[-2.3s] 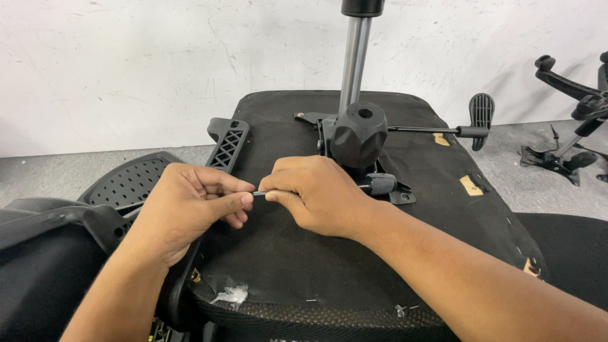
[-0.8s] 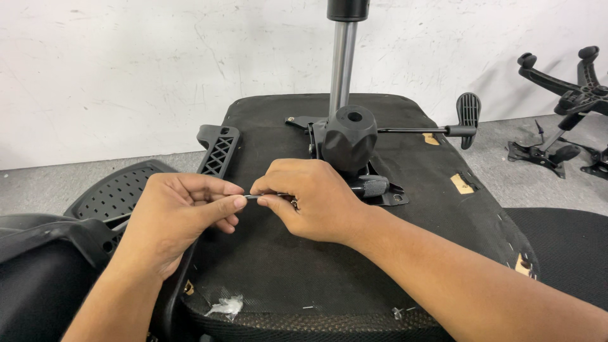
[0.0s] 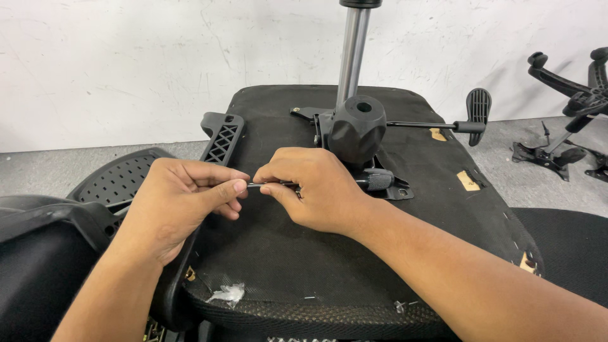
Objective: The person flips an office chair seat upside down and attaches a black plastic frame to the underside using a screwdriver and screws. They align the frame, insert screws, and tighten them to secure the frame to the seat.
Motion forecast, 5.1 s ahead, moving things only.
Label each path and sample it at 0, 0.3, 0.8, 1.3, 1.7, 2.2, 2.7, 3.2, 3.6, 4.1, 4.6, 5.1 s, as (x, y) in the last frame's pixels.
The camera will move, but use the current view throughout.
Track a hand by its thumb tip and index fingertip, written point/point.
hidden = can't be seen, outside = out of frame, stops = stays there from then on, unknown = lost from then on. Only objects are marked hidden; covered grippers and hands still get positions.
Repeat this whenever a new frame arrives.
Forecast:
black-handled screwdriver: (325, 183) (321, 182) (316, 182) (315, 183) (313, 184) (311, 183) (340, 196) (333, 195) stops
black plastic lattice frame: (201, 190) (201, 190) (201, 190) (201, 190) (201, 190) (201, 190) (201, 190) (201, 190) (201, 190) (201, 190) (190, 195) (190, 201)
brass screw: hidden hidden (235, 183) (238, 186) hidden hidden hidden hidden (222, 186) (219, 206) (214, 198) (204, 205)
left hand: (240, 185)/(244, 180) (239, 188)/(243, 181) (236, 190)/(238, 176) (239, 193)/(243, 181) (236, 190)/(237, 184) (220, 172)/(222, 166) (219, 167)/(221, 160) (216, 167)/(218, 157) (222, 181)/(219, 141) (223, 197)/(197, 128) (162, 203)/(176, 196) (158, 211)/(164, 229)
right hand: (263, 192)/(260, 183) (262, 189)/(259, 181) (269, 187)/(255, 178) (268, 190)/(253, 184) (275, 197)/(259, 171) (325, 200)/(306, 169) (342, 209)/(340, 188) (293, 192)/(290, 178) (232, 174)/(218, 159) (227, 204)/(212, 200) (224, 196)/(212, 188) (214, 201)/(203, 194)

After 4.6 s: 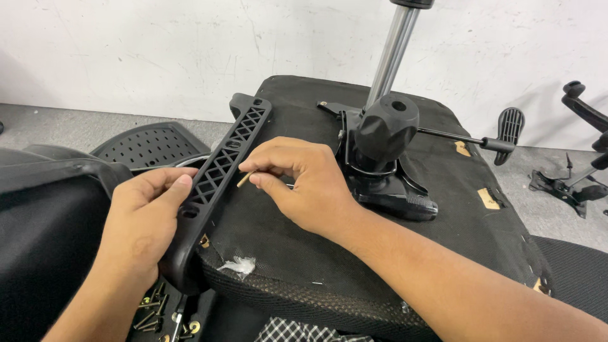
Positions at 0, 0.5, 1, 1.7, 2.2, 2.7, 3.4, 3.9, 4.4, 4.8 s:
black plastic lattice frame: (215, 175) (214, 180) (218, 187) (218, 194) (218, 188) (216, 177) (215, 180) (219, 179) stops
brass screw: (244, 180) (233, 186) (222, 200) (224, 205) (226, 185) (223, 175) (222, 177) (215, 187) (210, 197) (203, 205)
left hand: (188, 178)/(202, 173) (184, 185)/(187, 204) (182, 200)/(182, 224) (189, 202)/(198, 212) (217, 186)/(229, 194) (211, 175)/(223, 183) (220, 234)/(211, 176) (219, 238)/(205, 175) (216, 249)/(198, 181) (216, 248)/(198, 182)
right hand: (253, 180)/(243, 170) (243, 183)/(233, 174) (227, 196)/(222, 186) (230, 198)/(220, 195) (235, 180)/(225, 173) (228, 168)/(221, 163) (227, 169)/(220, 164) (220, 179)/(214, 172) (216, 190)/(210, 179) (207, 196)/(202, 187)

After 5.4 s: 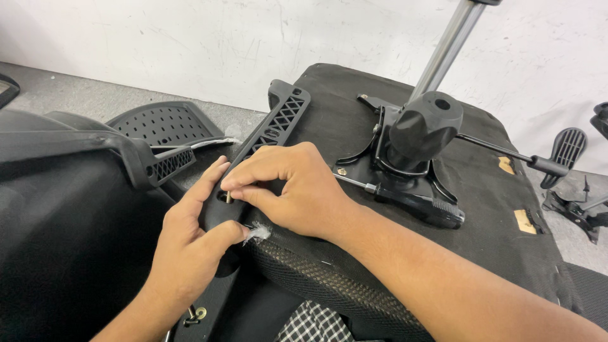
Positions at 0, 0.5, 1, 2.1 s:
left hand: (239, 232)/(227, 165) (242, 230)/(230, 163) (242, 231)/(231, 164) (241, 215)/(226, 167)

